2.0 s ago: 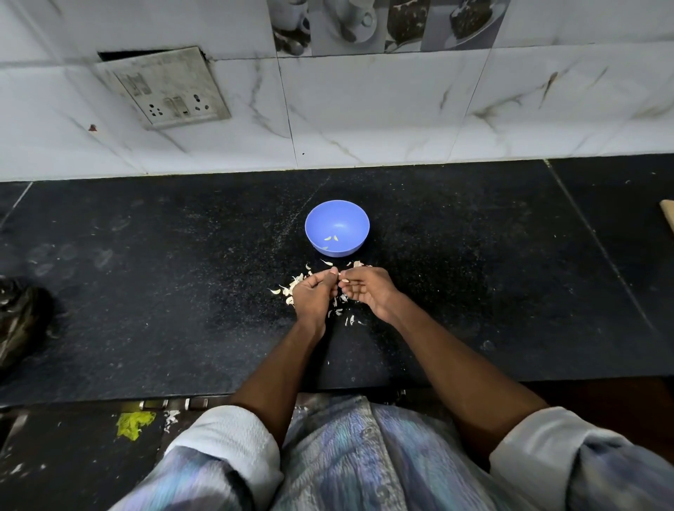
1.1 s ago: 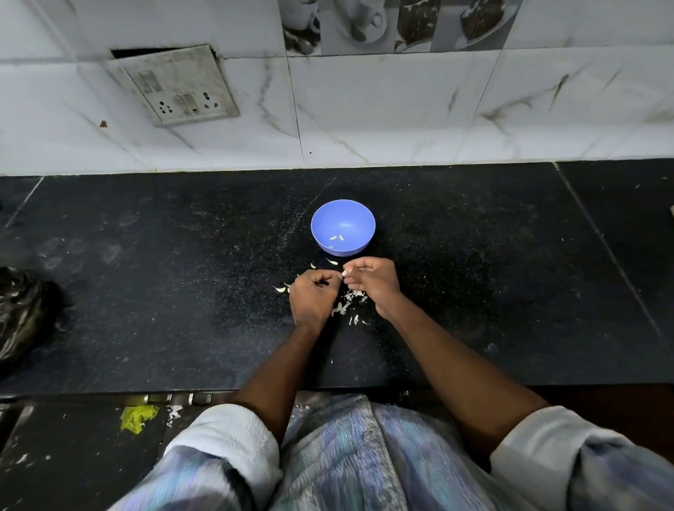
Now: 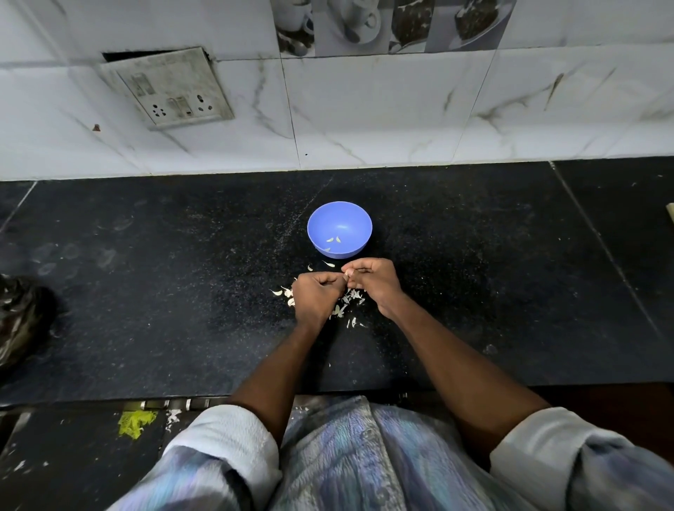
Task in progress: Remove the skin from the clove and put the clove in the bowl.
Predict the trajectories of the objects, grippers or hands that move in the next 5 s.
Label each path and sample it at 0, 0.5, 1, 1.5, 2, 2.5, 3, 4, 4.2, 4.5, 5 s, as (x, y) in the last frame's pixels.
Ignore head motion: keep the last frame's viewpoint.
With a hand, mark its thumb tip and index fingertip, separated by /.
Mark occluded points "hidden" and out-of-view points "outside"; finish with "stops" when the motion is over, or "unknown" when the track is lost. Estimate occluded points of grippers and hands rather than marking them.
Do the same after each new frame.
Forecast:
left hand: (345, 275)/(347, 284) (342, 281)/(343, 289) (342, 279)/(344, 279) (342, 275)/(346, 271) (336, 274)/(341, 269) (333, 281)/(337, 273) (335, 286)/(337, 281) (332, 293)/(340, 290) (328, 290)/(338, 284) (348, 284)/(345, 281) (340, 278)/(337, 274)

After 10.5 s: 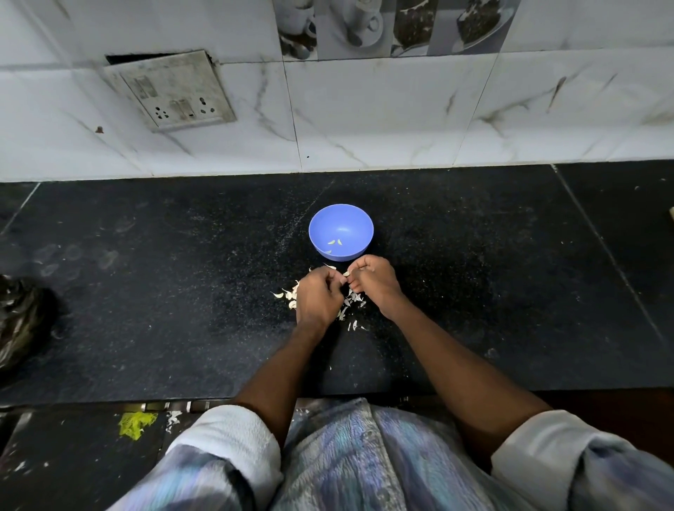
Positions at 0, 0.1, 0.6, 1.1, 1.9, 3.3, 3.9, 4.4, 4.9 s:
small garlic clove: (347, 273) (348, 270) (344, 249) (341, 233) stops
small garlic clove: hidden hidden hidden hidden (342, 284) (342, 267) stops
left hand: (335, 283)/(341, 285) (336, 281)/(341, 281) (325, 279)/(340, 272) (316, 285)/(330, 280) (342, 292)/(344, 287) (337, 273)/(340, 272) (335, 275)/(344, 275) (345, 273)/(346, 273) (338, 277)/(342, 275)
right hand: (358, 276)/(351, 275) (358, 273)/(351, 272) (355, 250)/(347, 245) (342, 294)/(339, 291) (345, 291)/(343, 285) (344, 273)/(343, 266) stops

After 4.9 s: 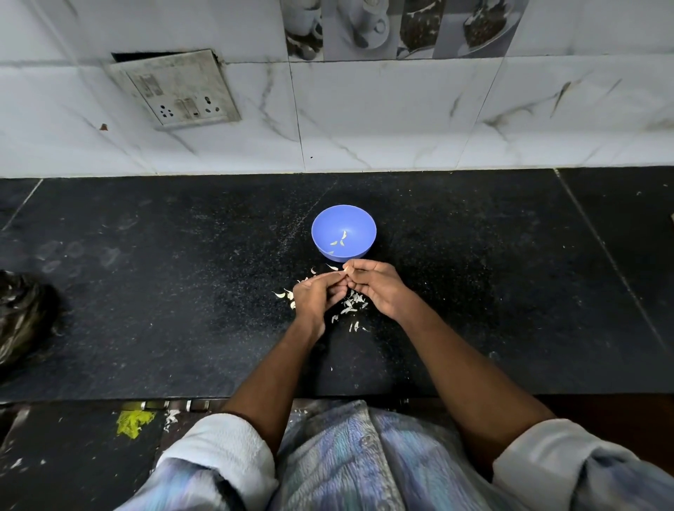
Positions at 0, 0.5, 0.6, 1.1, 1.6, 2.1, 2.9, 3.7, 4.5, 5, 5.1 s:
small garlic clove: (347, 271) (348, 276) (348, 277) (347, 279) (348, 278) (347, 278) (343, 281) (345, 251) stops
left hand: (341, 278)/(344, 276) (341, 280)/(344, 287) (341, 281)/(341, 291) (344, 287)/(345, 289) (347, 286)/(346, 289) (341, 283)/(343, 286) (341, 285)/(341, 282) (331, 277)/(339, 271) (264, 306)/(276, 291) (310, 294)/(310, 286) (321, 294)/(321, 284)
right hand: (347, 274)/(343, 268) (348, 280)/(344, 277) (348, 281)/(344, 278) (349, 280)/(347, 277) (349, 281)/(347, 277) (352, 282)/(348, 274) (351, 280)/(348, 277) (354, 242)/(352, 247) (304, 303)/(300, 297) (321, 283)/(314, 278) (325, 282)/(322, 277)

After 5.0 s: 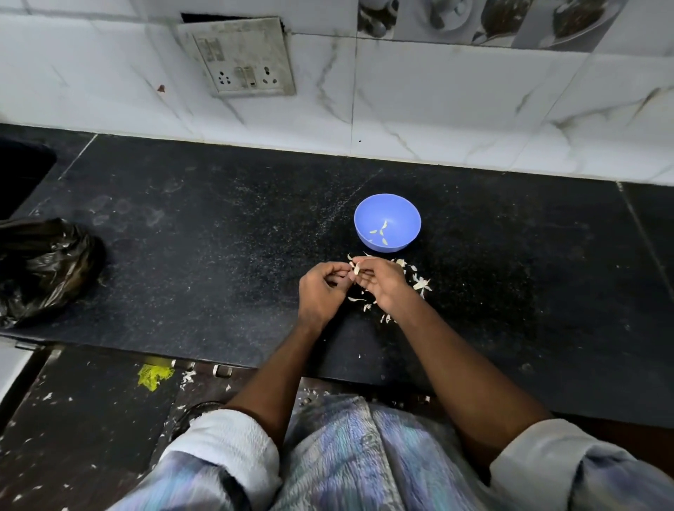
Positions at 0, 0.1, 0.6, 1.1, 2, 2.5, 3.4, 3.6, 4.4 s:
small garlic clove: (356, 269) (363, 271) (370, 271) (371, 280) (394, 264) (385, 261) (378, 262) (379, 262) (384, 262)
left hand: (348, 279)/(349, 272) (359, 281)/(360, 271) (368, 276)/(368, 273) (369, 281)/(370, 282) (380, 280)/(386, 275) (382, 263)/(384, 261) (374, 265)/(377, 264) (375, 266)/(378, 265) (381, 260)/(382, 263)
right hand: (359, 270)/(353, 265) (364, 270)/(361, 265) (371, 272)/(370, 271) (377, 282)/(376, 281) (393, 261)/(396, 264) (385, 262)/(384, 264) (385, 270)/(380, 266) (381, 269)/(380, 267) (387, 268)/(383, 265)

